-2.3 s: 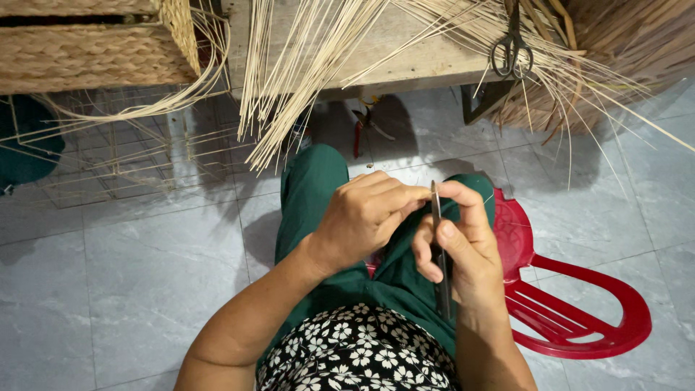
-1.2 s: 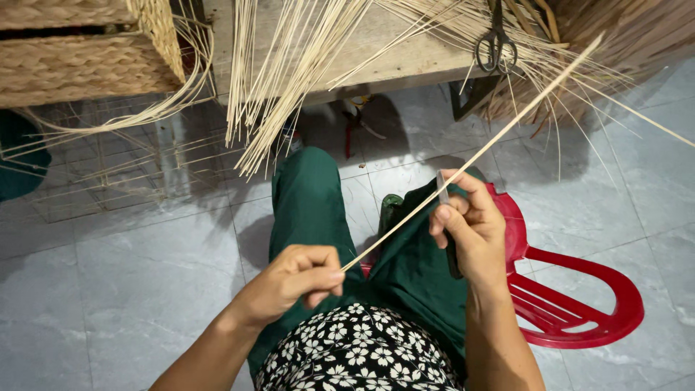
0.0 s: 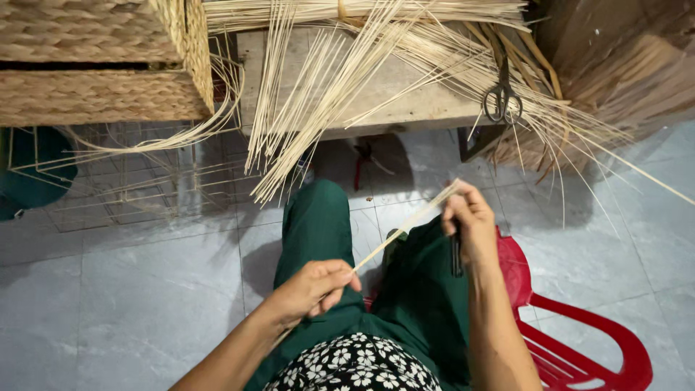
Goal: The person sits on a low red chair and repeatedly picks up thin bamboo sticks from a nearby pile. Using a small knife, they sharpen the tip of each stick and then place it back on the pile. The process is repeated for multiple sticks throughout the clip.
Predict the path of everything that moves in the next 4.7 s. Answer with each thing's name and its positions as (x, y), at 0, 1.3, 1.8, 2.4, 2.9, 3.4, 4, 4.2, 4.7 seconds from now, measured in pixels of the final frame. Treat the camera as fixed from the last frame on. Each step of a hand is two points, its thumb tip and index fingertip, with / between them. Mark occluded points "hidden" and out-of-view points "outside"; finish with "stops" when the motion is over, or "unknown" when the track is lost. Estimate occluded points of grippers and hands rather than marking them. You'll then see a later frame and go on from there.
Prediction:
small black-handled knife: (455, 234) (386, 221) (391, 213) (402, 185) (402, 194) (400, 198) (405, 210) stops
thin bamboo stick: (369, 257) (363, 216) (365, 203) (278, 128) (262, 111) hidden hidden hidden hidden
left hand: (347, 273)/(352, 290) (364, 218)/(362, 221) (354, 201)/(356, 205) (278, 123)/(279, 113) (262, 104)/(262, 97) (289, 92)/(289, 90) (353, 133)/(350, 130) (357, 127)/(352, 125) (365, 114)/(362, 111)
right hand: (455, 196)/(453, 184) (375, 187)/(373, 189) (383, 175)/(379, 184) (388, 173)/(378, 176) (387, 181)/(379, 185) (387, 187)/(378, 190) (393, 189)/(382, 191) stops

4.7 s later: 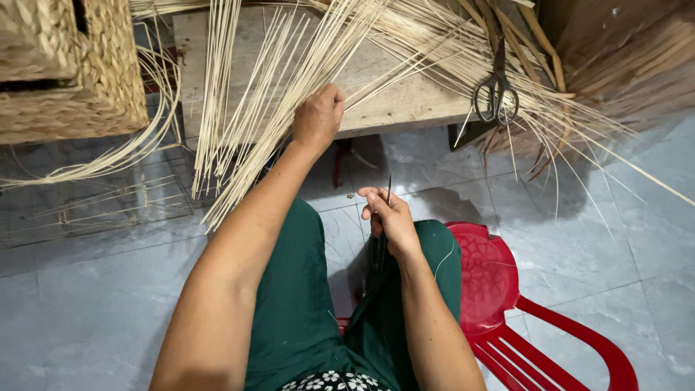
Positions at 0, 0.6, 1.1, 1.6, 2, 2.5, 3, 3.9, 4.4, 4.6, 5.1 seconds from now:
small black-handled knife: (384, 220) (392, 227) (340, 324) (360, 334) (350, 362) (357, 354) (358, 358) (363, 343) (372, 353) (362, 333) (377, 330)
thin bamboo stick: (347, 96) (316, 121) (328, 245) (247, 276) (316, 320) (326, 321) (328, 322) (340, 314) (363, 301) (347, 296) (367, 304)
left hand: (340, 101)/(337, 98) (314, 121)/(311, 109) (227, 235)/(205, 215) (234, 278)/(227, 273) (311, 325)/(312, 314) (328, 326)/(332, 320) (329, 327)/(331, 322) (329, 316)/(341, 314) (338, 306)/(360, 293) (344, 305)/(351, 293) (331, 304)/(335, 273)
right hand: (371, 194)/(361, 194) (388, 201)/(371, 199) (341, 292)/(315, 294) (364, 336)/(354, 278) (358, 372)/(350, 286) (363, 358)/(359, 287) (364, 363)/(362, 290) (370, 347)/(370, 287) (377, 357)/(376, 291) (362, 329)/(358, 275) (377, 336)/(374, 284)

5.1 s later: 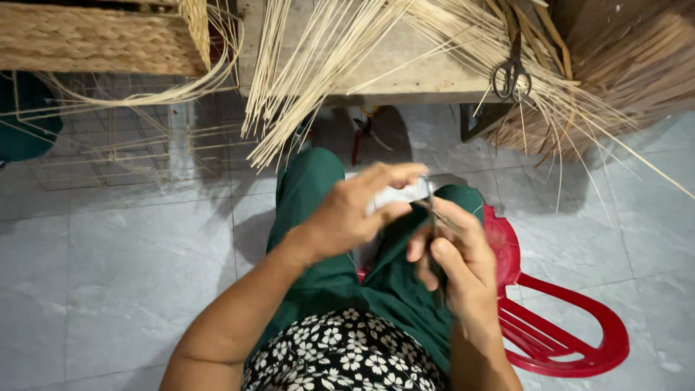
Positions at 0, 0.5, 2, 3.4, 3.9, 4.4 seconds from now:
small black-handled knife: (437, 239) (419, 233) (440, 203) (435, 229) (435, 226) (505, 265)
thin bamboo stick: (432, 212) (470, 164) (418, 204) (425, 213) (447, 162) (435, 211)
left hand: (406, 204)/(407, 184) (386, 238)/(385, 261) (357, 256)/(372, 263) (413, 93)/(412, 84) (504, 86)/(519, 75) (504, 231)/(540, 204)
right hand: (437, 243)/(435, 202) (415, 242)/(452, 190) (428, 180)/(418, 179) (426, 217)/(419, 214) (424, 211)/(419, 200) (529, 260)/(508, 216)

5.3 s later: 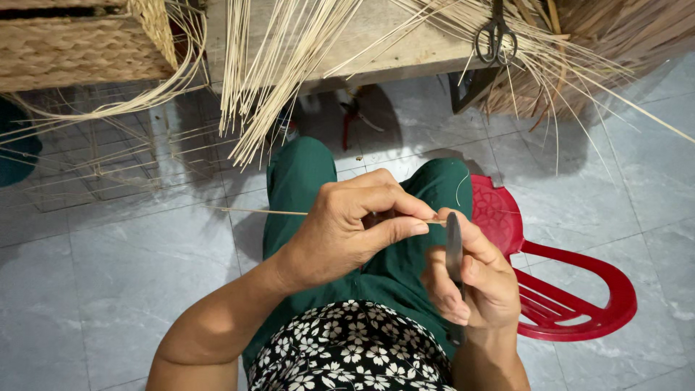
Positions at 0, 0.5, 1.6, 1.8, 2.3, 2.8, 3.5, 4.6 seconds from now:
small black-handled knife: (455, 274) (455, 271) (451, 264) (451, 261) (443, 260) (455, 247) (441, 247) (468, 223)
thin bamboo stick: (337, 216) (327, 208) (326, 208) (326, 207) (326, 211) (337, 216) (369, 210) (505, 159)
left hand: (421, 226)/(423, 213) (425, 223)/(430, 212) (424, 217)/(429, 209) (429, 217)/(433, 209) (424, 218)/(427, 211) (413, 209)/(421, 206) (408, 210)/(410, 213) (373, 259)/(368, 265)
right hand: (475, 263)/(444, 214) (475, 261)/(446, 213) (470, 249)/(444, 211) (470, 245)/(446, 215) (462, 241)/(443, 214) (469, 229)/(452, 198) (448, 229)/(433, 205) (463, 206)/(464, 179)

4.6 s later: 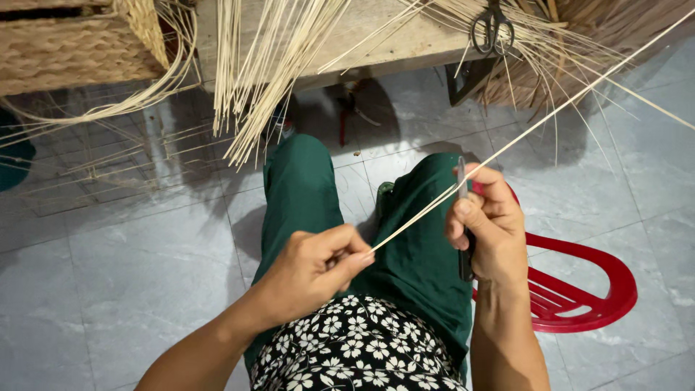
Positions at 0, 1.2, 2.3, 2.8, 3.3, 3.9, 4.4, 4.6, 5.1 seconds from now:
small black-handled knife: (464, 217) (456, 202) (412, 207) (416, 195) (432, 184) (478, 180) (392, 199) (392, 196) (396, 212)
thin bamboo stick: (500, 152) (377, 224) (373, 211) (376, 186) (348, 202) (308, 194) (339, 194) (341, 198) (308, 193)
left hand: (368, 257)/(363, 263) (340, 255)/(347, 273) (340, 210)/(351, 210) (336, 206)/(351, 202) (344, 221)/(355, 223) (311, 215)/(320, 212) (340, 220)/(351, 219) (339, 214)/(350, 211) (314, 177)/(328, 180)
right hand: (458, 200)/(459, 173) (448, 176)/(441, 162) (399, 169)/(396, 174) (411, 151)/(403, 154) (444, 137)/(438, 137) (503, 139)/(489, 148) (378, 159)/(370, 159) (376, 162)/(375, 168) (372, 200)/(375, 205)

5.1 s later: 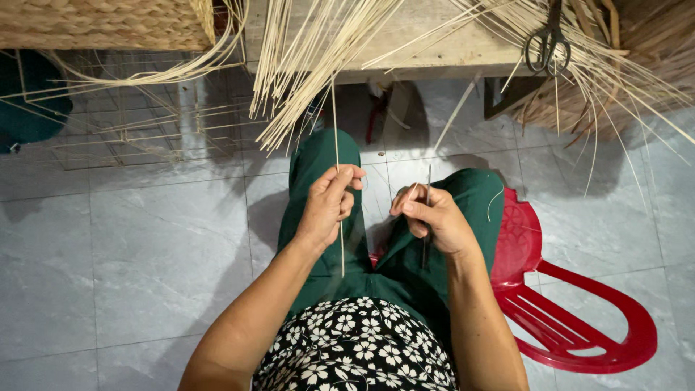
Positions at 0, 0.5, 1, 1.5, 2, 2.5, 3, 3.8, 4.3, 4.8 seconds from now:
small black-handled knife: (427, 217) (419, 213) (446, 213) (455, 210) (441, 209) (445, 205) (437, 204) (448, 214) (420, 221) (407, 228)
thin bamboo stick: (340, 185) (372, 207) (316, 191) (311, 191) (336, 201) (341, 197) (374, 187) (196, 68) hidden hidden
left hand: (348, 169)/(361, 174) (383, 197)/(387, 198) (313, 151)/(323, 148) (333, 163)/(344, 164) (358, 202)/(365, 203) (356, 205)/(363, 207) (361, 212)/(365, 218) (205, 27)/(213, 20) unknown
right hand: (405, 201)/(406, 206) (398, 196)/(398, 200) (441, 177)/(437, 183) (442, 174)/(443, 165) (435, 185)/(427, 156) (439, 178)/(433, 148) (430, 177)/(429, 153) (442, 180)/(436, 177) (413, 206)/(407, 198) (400, 222)/(396, 214)

